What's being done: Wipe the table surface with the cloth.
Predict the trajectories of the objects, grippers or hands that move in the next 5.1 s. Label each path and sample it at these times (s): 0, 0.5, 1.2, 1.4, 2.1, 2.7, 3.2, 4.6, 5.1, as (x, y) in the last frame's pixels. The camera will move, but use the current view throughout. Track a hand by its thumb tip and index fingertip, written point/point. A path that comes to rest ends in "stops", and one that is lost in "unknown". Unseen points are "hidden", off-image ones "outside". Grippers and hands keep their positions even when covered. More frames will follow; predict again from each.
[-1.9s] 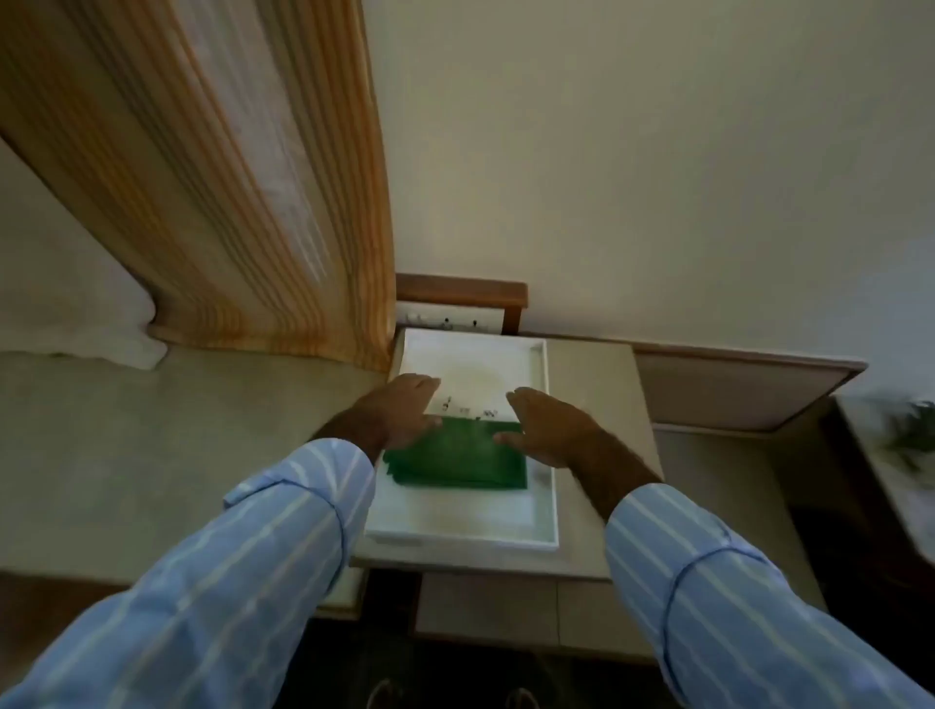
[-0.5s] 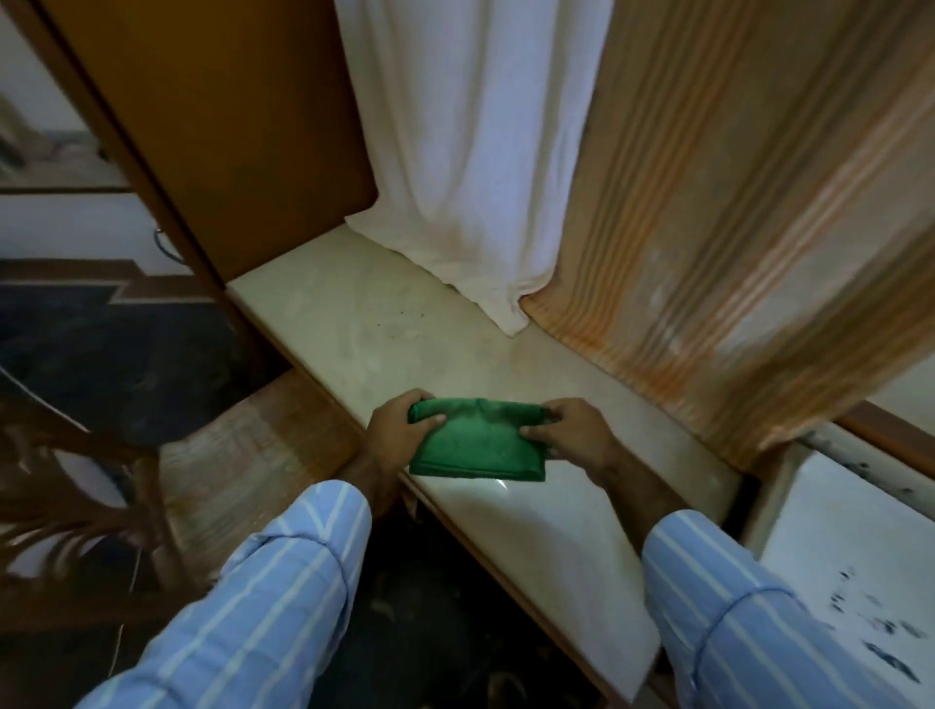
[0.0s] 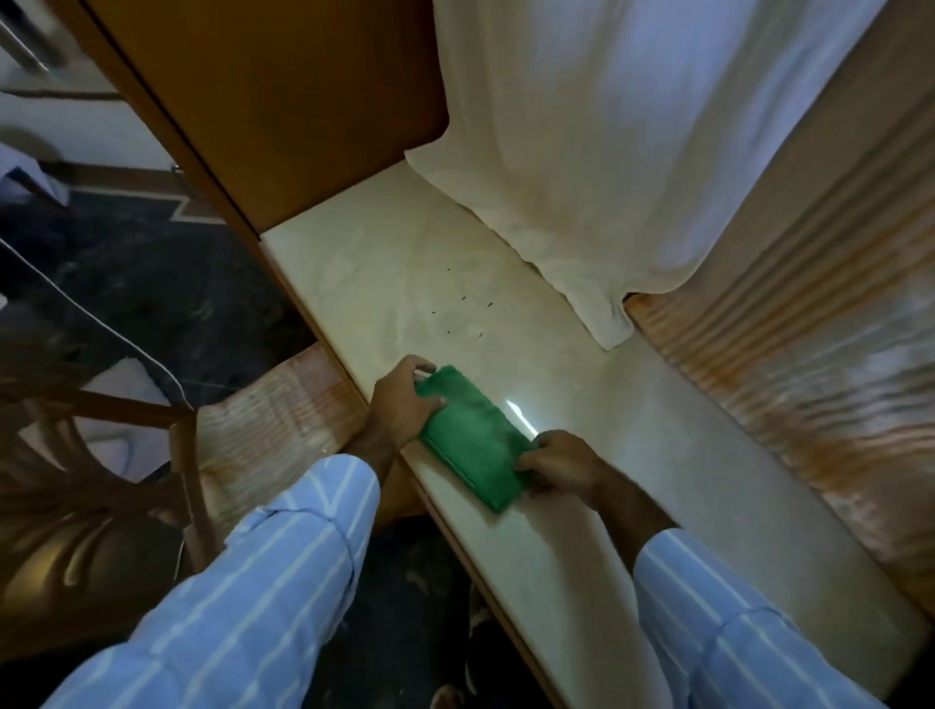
folded green cloth: (473, 439) (466, 414) (407, 281) (461, 337) (456, 322) (431, 356) (464, 319) (431, 330) (438, 347)
left hand: (446, 405)/(433, 375) (471, 397)/(463, 372) (430, 268)/(411, 256) (485, 337)/(479, 312) (475, 320)/(473, 302) (453, 362)/(454, 336) (480, 316)/(484, 295) (463, 331)/(448, 299) (449, 311)/(433, 280)
right hand: (515, 471)/(526, 475) (529, 365)/(542, 354) (530, 361)/(548, 325) stops

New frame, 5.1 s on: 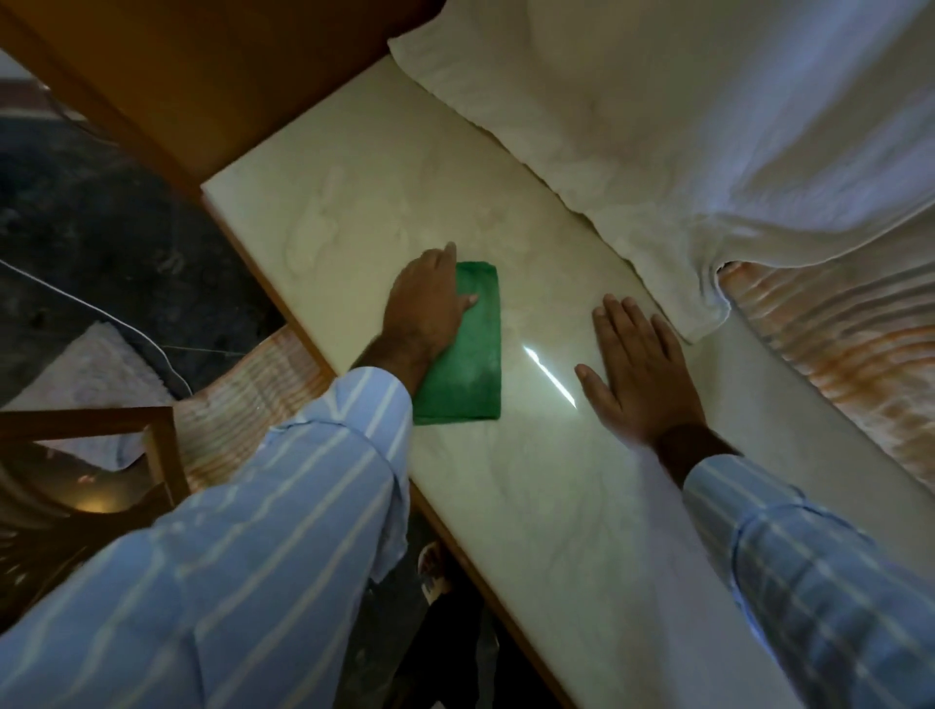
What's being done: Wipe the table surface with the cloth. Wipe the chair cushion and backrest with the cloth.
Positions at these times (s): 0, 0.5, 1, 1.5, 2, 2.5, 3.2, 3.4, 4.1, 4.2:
folded green cloth: (459, 344) (428, 336) (228, 464) (255, 458) (226, 409) (235, 403) (264, 508) (192, 428) (294, 546) (267, 493)
left hand: (471, 294)/(446, 248) (393, 302)/(369, 303) (171, 478)/(175, 466) (220, 468)/(213, 467) (244, 428)/(229, 406) (231, 414)/(239, 396) (253, 524)/(245, 502) (190, 451)/(187, 426) (288, 550)/(292, 536) (251, 519)/(249, 501)
right hand: (586, 365)/(606, 313) (461, 375)/(488, 343) (264, 426)/(261, 420) (300, 444)/(292, 433) (269, 372)/(267, 371) (275, 380)/(271, 367) (272, 380)/(259, 364) (283, 377)/(273, 355) stops

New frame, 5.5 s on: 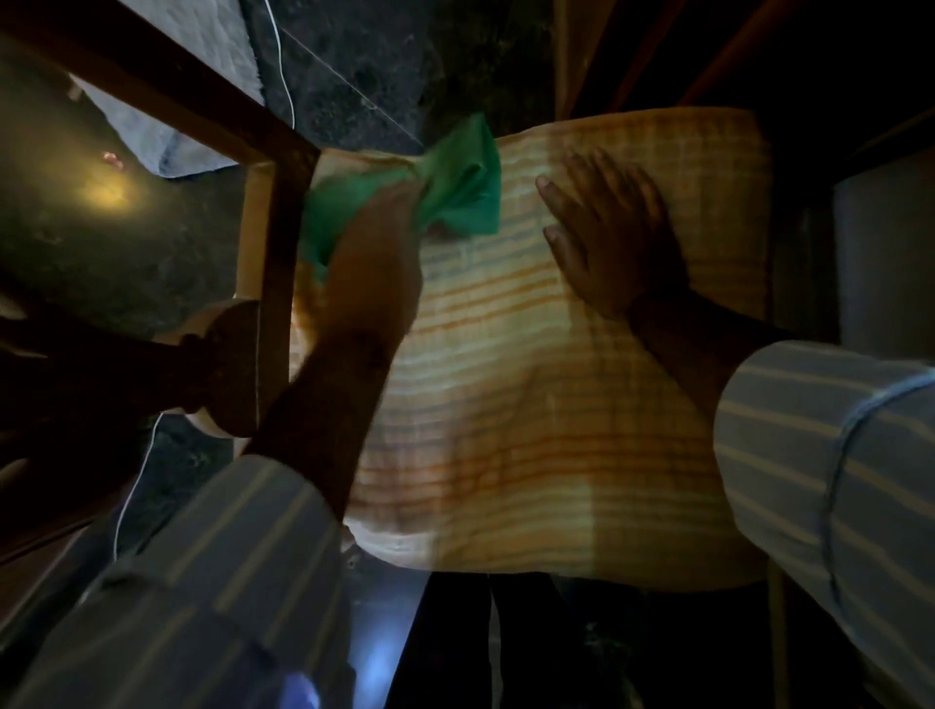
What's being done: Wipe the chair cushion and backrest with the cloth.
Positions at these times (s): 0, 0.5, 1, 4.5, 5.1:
folded green cloth: (406, 197) (471, 355) (460, 365) hidden hidden
left hand: (404, 234)/(404, 200) (510, 399)/(493, 350) (425, 350)/(406, 347) unknown
right hand: (553, 225)/(548, 172) (553, 226)/(548, 177) (472, 355)/(513, 322) unknown

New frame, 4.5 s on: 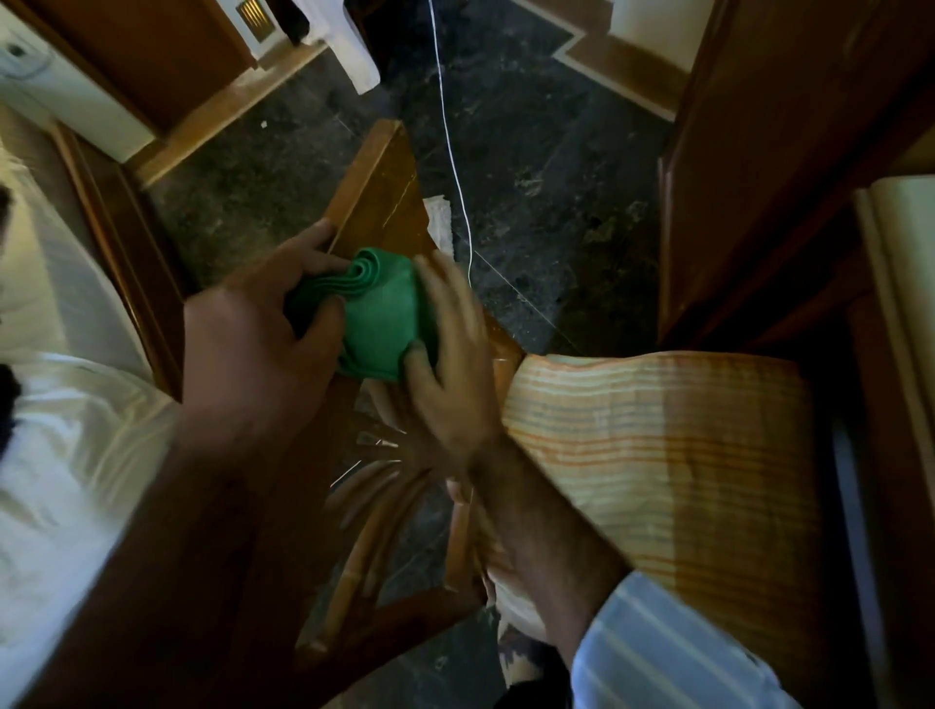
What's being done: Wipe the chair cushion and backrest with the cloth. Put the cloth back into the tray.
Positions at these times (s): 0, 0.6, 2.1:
folded green cloth: (368, 314) (535, 399) hidden
left hand: (328, 297)/(344, 254) (433, 375)/(423, 335) unknown
right hand: (410, 348)/(418, 269) (619, 399)/(601, 374) unknown

